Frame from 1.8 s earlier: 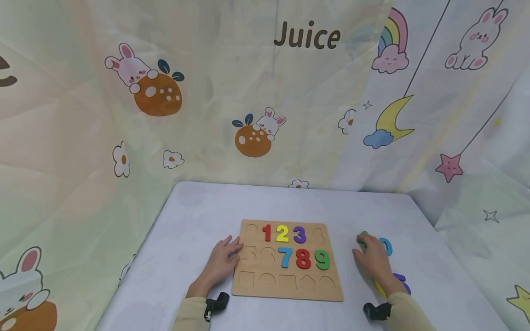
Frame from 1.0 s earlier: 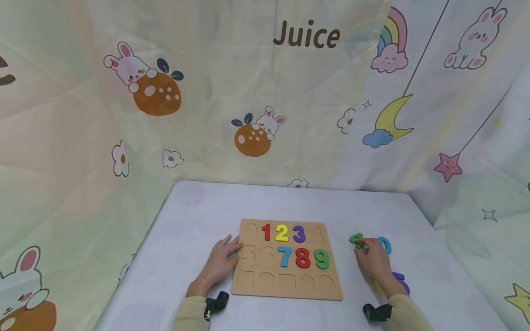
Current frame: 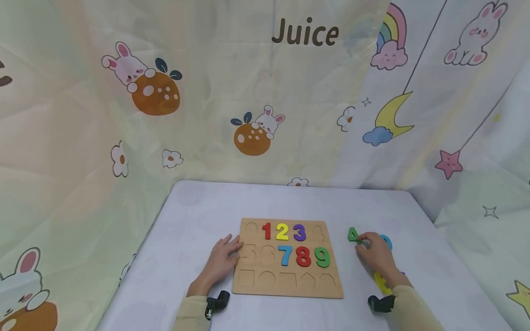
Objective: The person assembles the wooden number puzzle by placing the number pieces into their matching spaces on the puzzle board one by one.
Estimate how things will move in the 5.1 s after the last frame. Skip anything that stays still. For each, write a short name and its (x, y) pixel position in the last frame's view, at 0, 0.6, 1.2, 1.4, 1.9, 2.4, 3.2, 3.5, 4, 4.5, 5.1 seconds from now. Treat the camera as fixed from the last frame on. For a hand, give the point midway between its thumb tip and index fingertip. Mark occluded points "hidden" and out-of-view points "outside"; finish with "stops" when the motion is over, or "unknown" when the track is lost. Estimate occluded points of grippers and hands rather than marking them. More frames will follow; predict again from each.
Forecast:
green number 4 piece: (354, 235) (354, 235) (350, 235) (344, 235) (335, 235) (329, 235) (321, 234) stops
right hand: (361, 245) (359, 244) (355, 243) (350, 242) (342, 240) (335, 240) (328, 240) stops

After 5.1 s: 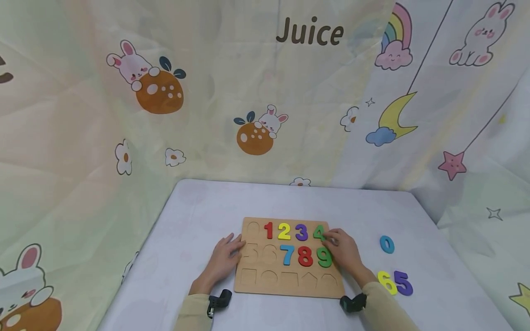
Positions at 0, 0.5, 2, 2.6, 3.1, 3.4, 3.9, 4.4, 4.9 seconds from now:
blue number 0 piece: (387, 245) (387, 245) (387, 244) (386, 245) (380, 247) (370, 247) (359, 245) (348, 245) (341, 244)
right hand: (327, 240) (343, 239) (392, 248) (390, 248) (381, 248) (373, 246) (361, 245) (349, 252) (341, 249)

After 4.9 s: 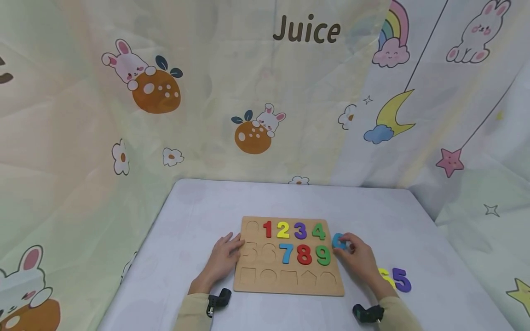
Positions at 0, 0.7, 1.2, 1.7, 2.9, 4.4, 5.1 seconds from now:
blue number 0 piece: (340, 242) (328, 240) (315, 238) (297, 239) (270, 244) (257, 237) (255, 232)
right hand: (340, 247) (328, 246) (314, 245) (296, 247) (268, 252) (255, 243) (254, 237)

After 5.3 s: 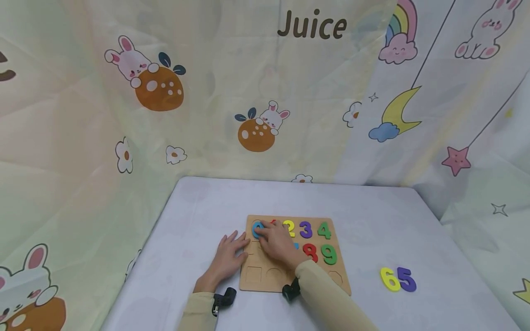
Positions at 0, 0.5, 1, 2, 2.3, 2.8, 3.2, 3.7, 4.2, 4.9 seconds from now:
right hand: (257, 234) (257, 233) (257, 232) (263, 241) (267, 243) (284, 245) (297, 248) (319, 249) (340, 254) (360, 263)

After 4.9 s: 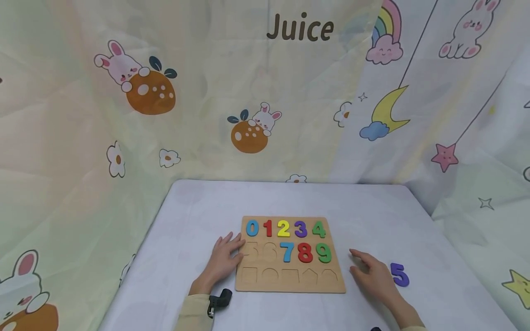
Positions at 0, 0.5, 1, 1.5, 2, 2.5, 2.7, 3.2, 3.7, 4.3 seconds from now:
yellow number 6 piece: (383, 275) (383, 275) (383, 275) (386, 277) (385, 276) (381, 273) (376, 272) (360, 267) (347, 266) (331, 263)
right hand: (354, 261) (364, 262) (387, 269) (393, 278) (387, 279) (383, 279) (377, 277) (361, 270) (348, 267) (332, 266)

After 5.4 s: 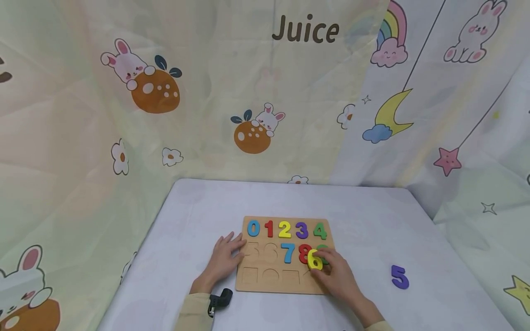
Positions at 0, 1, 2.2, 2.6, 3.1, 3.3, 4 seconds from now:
yellow number 6 piece: (315, 259) (297, 257) (277, 258) (272, 258) (271, 257) (269, 256) (270, 252)
right hand: (313, 265) (295, 264) (275, 266) (270, 265) (268, 265) stops

